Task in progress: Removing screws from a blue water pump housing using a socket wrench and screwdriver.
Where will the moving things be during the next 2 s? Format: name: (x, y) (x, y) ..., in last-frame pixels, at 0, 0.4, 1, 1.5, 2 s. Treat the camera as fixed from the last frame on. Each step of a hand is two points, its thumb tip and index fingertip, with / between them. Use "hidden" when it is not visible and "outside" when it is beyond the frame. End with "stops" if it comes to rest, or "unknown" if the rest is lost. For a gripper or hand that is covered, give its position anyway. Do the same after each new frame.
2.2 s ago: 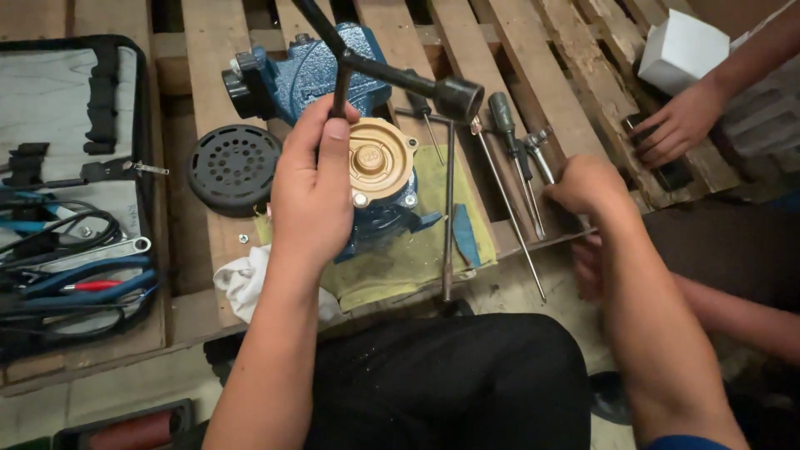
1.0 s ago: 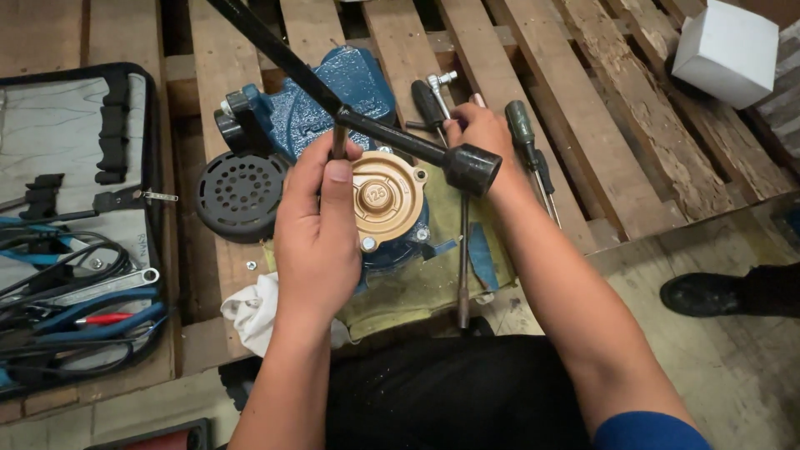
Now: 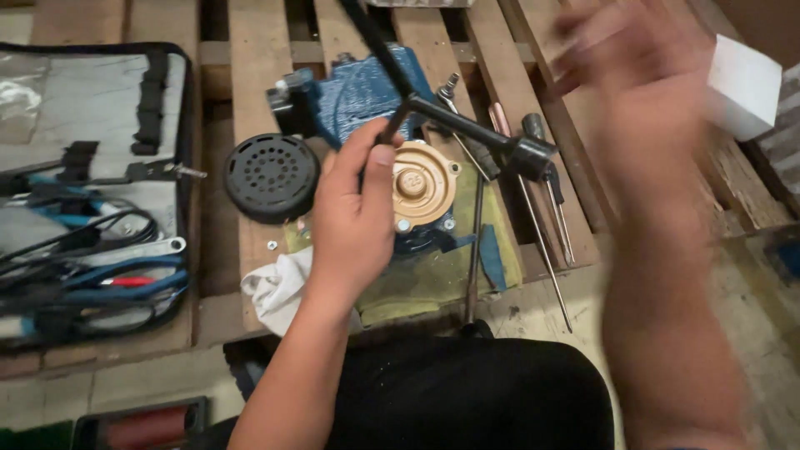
black Y-shaped socket wrench: (411, 101) (408, 126) (420, 104) (437, 125) (406, 85)
left hand: (383, 149)/(401, 130) (388, 168)/(386, 124) (390, 185)/(396, 135) (378, 172)/(394, 129) (367, 160)/(397, 136)
right hand: (577, 34)/(566, 31) (480, 97)/(465, 88) (409, 79)/(427, 67) (427, 115)/(392, 134) (361, 28)/(467, 130)

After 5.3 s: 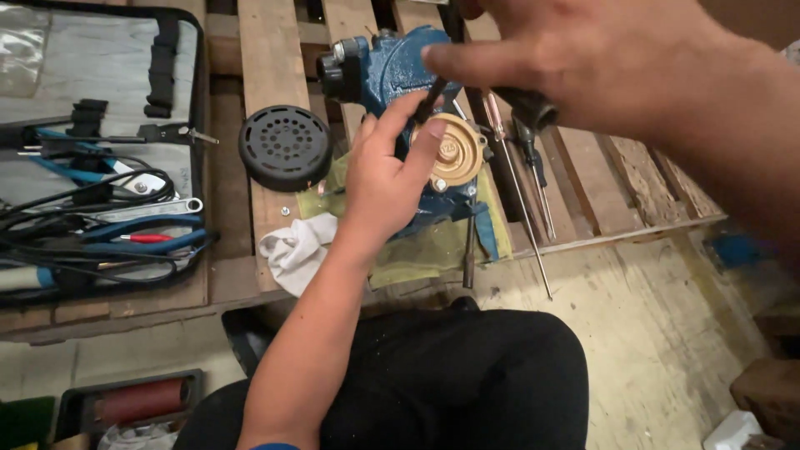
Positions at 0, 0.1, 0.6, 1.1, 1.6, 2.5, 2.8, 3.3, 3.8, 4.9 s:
black Y-shaped socket wrench: (469, 69) (457, 58) (451, 51) (447, 65) (437, 101) (456, 61) (472, 54) (437, 52) (423, 39) (451, 56)
blue water pump: (419, 119) (419, 119) (419, 119) (419, 119) (419, 119) (419, 119) (419, 119) (419, 119) (421, 138) (415, 146)
left hand: (434, 124)/(425, 91) (422, 119)/(432, 107) (428, 127)/(423, 100) (430, 112)/(438, 107) (422, 118)/(429, 94) (436, 150)/(414, 76) (454, 155)/(432, 105) (448, 156)/(410, 80) (409, 59)/(410, 74) (423, 109)/(426, 101)

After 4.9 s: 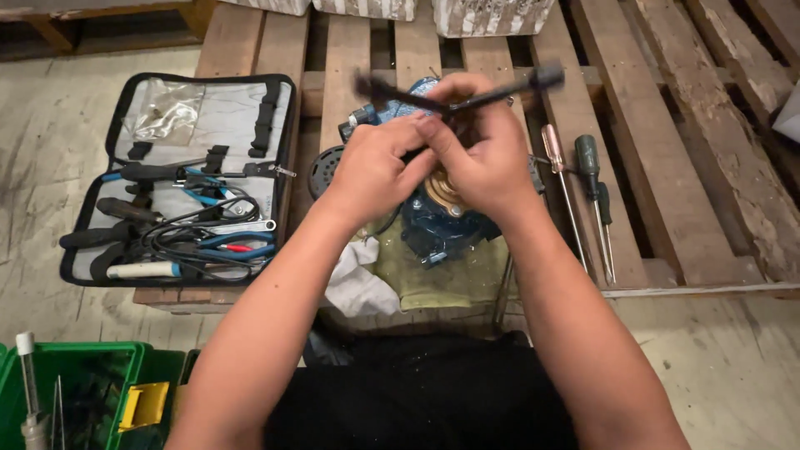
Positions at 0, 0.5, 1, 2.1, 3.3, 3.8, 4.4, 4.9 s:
black Y-shaped socket wrench: (448, 110) (415, 109) (415, 110) (458, 97) (445, 119) (431, 86) (440, 109) (465, 95)
blue water pump: (435, 181) (417, 181) (412, 181) (433, 180) (430, 184) (425, 173) (425, 176) (434, 175)
left hand: (433, 152)/(439, 144) (415, 158)/(416, 155) (409, 150)/(409, 149) (439, 163)/(442, 148) (404, 151)/(412, 92) (443, 165)/(482, 109) (465, 10)/(395, 54) (380, 69)/(401, 72)
right hand: (424, 118)/(432, 97) (388, 127)/(405, 117) (389, 122)/(396, 125) (433, 131)/(452, 110) (420, 151)/(431, 135) (441, 130)/(440, 120) (439, 141)/(422, 148) (447, 120)/(429, 135)

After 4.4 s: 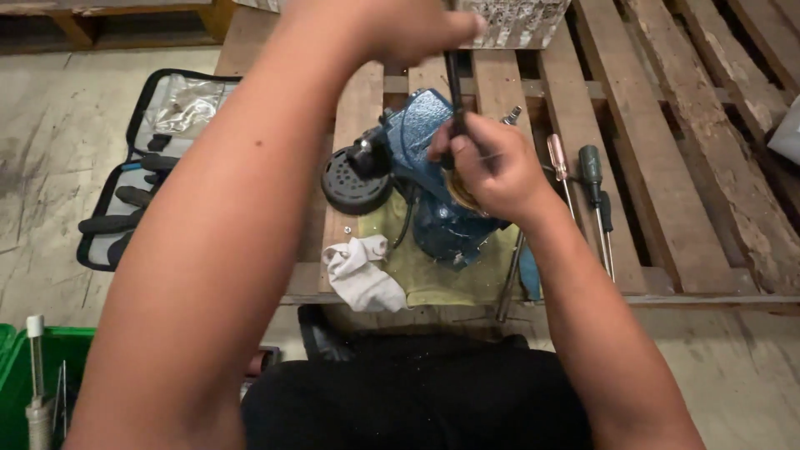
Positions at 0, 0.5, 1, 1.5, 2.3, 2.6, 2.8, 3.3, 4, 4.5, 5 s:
black Y-shaped socket wrench: (458, 112) (482, 101) (519, 90) (529, 94) (534, 88) (528, 91) (523, 93) (512, 96) (510, 97) (514, 95) (518, 92)
left hand: (485, 22)/(418, 59) (405, 72)/(423, 76) (427, 164)/(441, 141) (452, 158)/(459, 162) (454, 159)/(464, 147) (464, 153)/(444, 149) (471, 153)/(448, 145) (447, 160)/(449, 147) (347, 214)/(337, 218) (335, 226)/(341, 225) (383, 212)/(390, 170)
right hand: (455, 142)/(438, 149) (464, 123)/(445, 137) (485, 112)/(464, 121) (499, 115)/(482, 120) (504, 111)/(488, 117) (498, 114)/(483, 119) (494, 115)/(479, 120) (483, 119)/(471, 125) (482, 117)/(463, 126) (485, 116)/(468, 124) (490, 114)/(472, 122)

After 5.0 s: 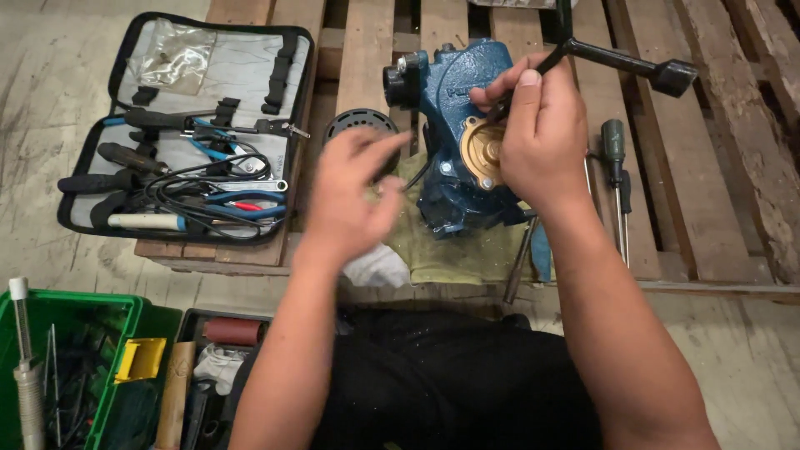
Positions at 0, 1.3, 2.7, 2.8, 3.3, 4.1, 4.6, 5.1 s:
black Y-shaped socket wrench: (568, 45) (518, 120) (517, 107) (520, 118) (534, 110) (520, 125) (533, 118) (520, 136)
left hand: (396, 182)/(406, 135) (508, 172)/(517, 118) (505, 161)/(512, 128) (516, 156)/(517, 122) (515, 180)/(516, 136) (504, 205)/(504, 135) (500, 195)/(511, 139) (489, 188)/(499, 136)
right hand: (531, 71)/(507, 81) (492, 145)/(485, 151) (513, 92)/(507, 61) (526, 126)/(559, 62) (522, 120)/(523, 114) (502, 143)/(497, 123) (503, 143)/(537, 132) (521, 145)/(489, 136)

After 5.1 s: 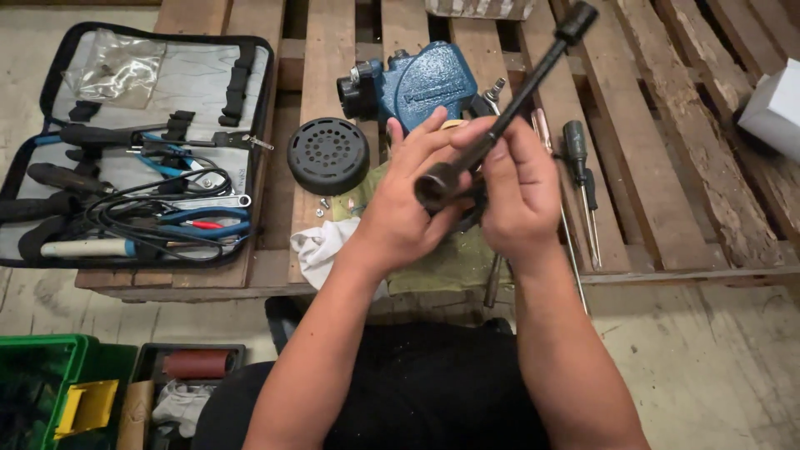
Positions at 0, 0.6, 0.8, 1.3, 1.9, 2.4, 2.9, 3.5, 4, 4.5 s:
black Y-shaped socket wrench: (495, 132) (487, 134) (501, 114) (496, 119) (494, 139) (500, 132) (509, 121) (487, 106) (492, 125) (510, 124)
right hand: (497, 141)/(464, 135) (477, 154)/(485, 134) (500, 136)/(468, 124) (469, 144)/(485, 134) (497, 150)/(477, 136) (472, 149)/(481, 138) (475, 143)/(500, 119) (484, 138)/(460, 115) (494, 141)/(477, 131) (471, 142)/(489, 116)

